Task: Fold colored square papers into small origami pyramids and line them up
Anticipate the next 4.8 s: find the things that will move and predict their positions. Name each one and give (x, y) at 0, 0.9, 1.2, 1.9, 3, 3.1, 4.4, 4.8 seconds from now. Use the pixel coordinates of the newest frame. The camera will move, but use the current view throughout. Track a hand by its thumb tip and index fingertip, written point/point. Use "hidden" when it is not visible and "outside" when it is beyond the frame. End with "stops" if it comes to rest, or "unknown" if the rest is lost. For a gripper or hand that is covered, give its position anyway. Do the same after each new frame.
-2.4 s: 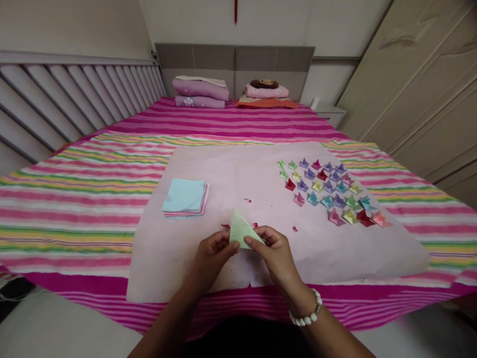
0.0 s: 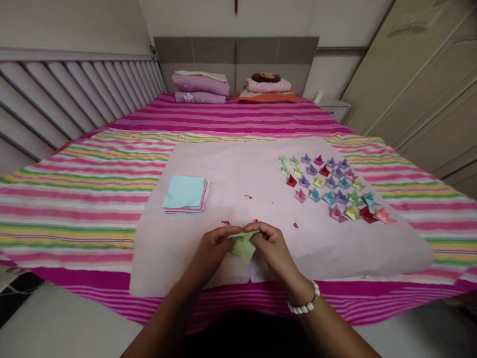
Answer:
light green origami paper: (244, 246) (238, 224) (237, 229) (241, 226) (241, 226) (241, 226) (247, 235) (246, 235)
left hand: (238, 239)/(243, 230) (241, 232)/(238, 243) (239, 225)/(237, 237) (239, 235)/(229, 219) (237, 234)/(234, 224) (238, 234)/(234, 229) (235, 241)/(245, 239) (243, 242)/(246, 238)
right hand: (247, 236)/(244, 231) (243, 235)/(245, 239) (239, 243)/(243, 249) (243, 238)/(245, 245) (241, 239)/(244, 247) (241, 240)/(243, 247) (251, 239)/(251, 241) (254, 236)/(251, 237)

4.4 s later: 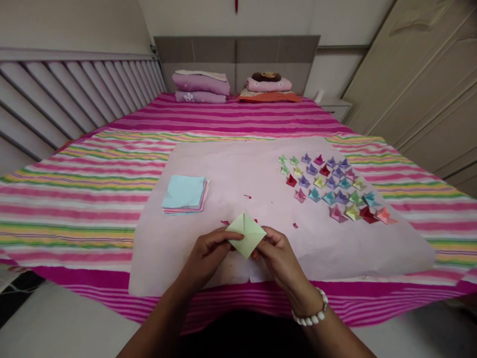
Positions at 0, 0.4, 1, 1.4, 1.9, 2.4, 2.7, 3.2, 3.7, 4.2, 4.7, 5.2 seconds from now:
light green origami paper: (246, 235) (245, 235) (244, 234) (245, 240) (242, 245) (247, 243) (245, 243) (244, 243) (241, 233) (241, 232) (247, 240) (248, 237)
left hand: (234, 241)/(243, 239) (242, 242)/(244, 238) (241, 244)/(246, 233) (240, 240)/(244, 237) (238, 236)/(244, 238) (240, 235)/(245, 236) (241, 234)/(247, 235) (239, 233)/(244, 234) (247, 238)/(241, 224) (242, 237)/(243, 226) (242, 241)/(248, 230) (241, 235)/(236, 236)
right hand: (250, 239)/(250, 241) (253, 236)/(250, 237) (249, 243)/(250, 226) (248, 240)/(248, 240) (246, 241)/(249, 245) (252, 232)/(251, 238) (249, 233)/(250, 242) (245, 240)/(247, 240) (249, 239)/(246, 242) (247, 237)/(245, 238) (252, 238)/(244, 235) (251, 231)/(249, 233)

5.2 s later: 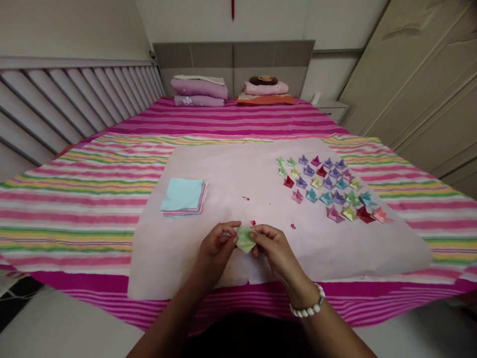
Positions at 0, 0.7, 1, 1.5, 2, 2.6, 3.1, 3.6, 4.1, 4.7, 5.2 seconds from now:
left hand: (239, 237)/(234, 238) (239, 232)/(239, 233) (245, 238)/(244, 232) (239, 238)/(234, 217) (240, 239)/(238, 230) (242, 241)/(242, 235) (239, 247)/(249, 243) (243, 244)/(242, 235) (240, 242)/(240, 231) stops
right hand: (248, 232)/(247, 234) (242, 243)/(246, 244) (240, 242)/(246, 250) (239, 244)/(244, 252) (239, 243)/(241, 251) (243, 238)/(245, 255) (246, 238)/(244, 253) (246, 234)/(243, 250) (242, 240)/(245, 243) (243, 241)/(246, 240) (246, 237)/(245, 231)

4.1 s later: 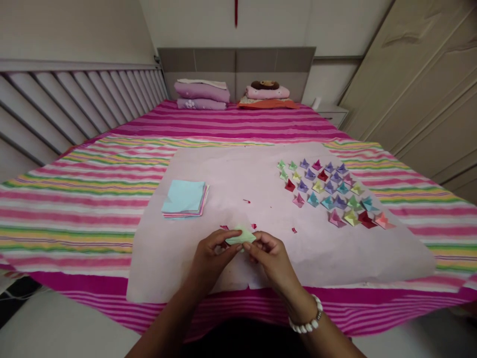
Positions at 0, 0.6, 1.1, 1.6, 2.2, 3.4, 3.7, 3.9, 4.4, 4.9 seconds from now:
left hand: (241, 246)/(241, 234) (241, 246)/(239, 235) (240, 246)/(240, 233) (245, 247)/(247, 232) (244, 242)/(244, 235) (240, 242)/(239, 236) (241, 244)/(242, 243) (241, 247)/(243, 248) (244, 240)/(244, 234) (238, 233)/(243, 229)
right hand: (243, 243)/(246, 246) (244, 244)/(247, 243) (247, 241)/(247, 234) (245, 243)/(246, 230) (246, 241)/(247, 220) (250, 238)/(250, 242) (244, 245)/(246, 240) (243, 244)/(243, 244) (245, 234)/(246, 237) (245, 232)/(245, 237)

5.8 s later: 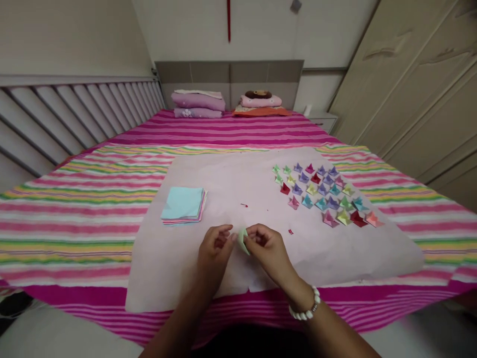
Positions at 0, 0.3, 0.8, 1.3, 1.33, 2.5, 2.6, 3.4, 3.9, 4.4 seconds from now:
left hand: (236, 235)/(233, 229) (243, 243)/(244, 236) (237, 240)/(239, 235) (236, 236)/(235, 236) (236, 236)/(235, 236) (235, 229)/(235, 246) (235, 229)/(236, 240) (239, 240)/(234, 237) (242, 243)/(237, 240) (238, 243)/(239, 243)
right hand: (240, 237)/(242, 239) (245, 240)/(240, 239) (247, 234)/(245, 232) (244, 235)/(242, 234) (243, 237)/(242, 236) (233, 246)/(238, 258) (235, 244)/(240, 256) (243, 240)/(244, 231) (243, 242)/(247, 236) (244, 245)/(245, 242)

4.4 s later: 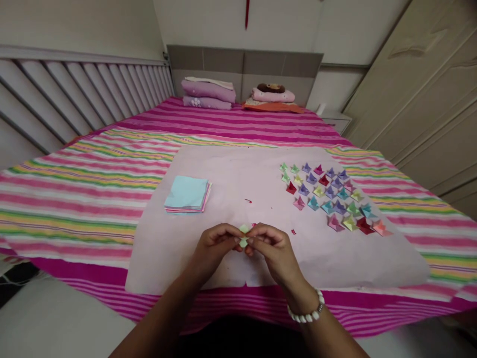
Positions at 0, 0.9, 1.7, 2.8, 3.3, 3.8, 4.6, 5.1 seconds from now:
light green origami paper: (244, 235) (243, 232) (244, 231) (243, 232) (244, 233) (242, 235) (242, 241) (243, 246)
left hand: (241, 238)/(242, 238) (246, 241)/(231, 241) (247, 238)/(245, 240) (239, 231)/(239, 238) (240, 237)/(247, 231) (239, 239)/(245, 233) (239, 241)/(241, 250) (243, 244)/(238, 255)
right hand: (247, 240)/(248, 237) (245, 236)/(247, 237) (244, 234)/(246, 237) (247, 232)/(248, 236) (242, 235)/(243, 236) (242, 240)/(253, 231) (243, 243)/(243, 244) (245, 244)/(250, 249)

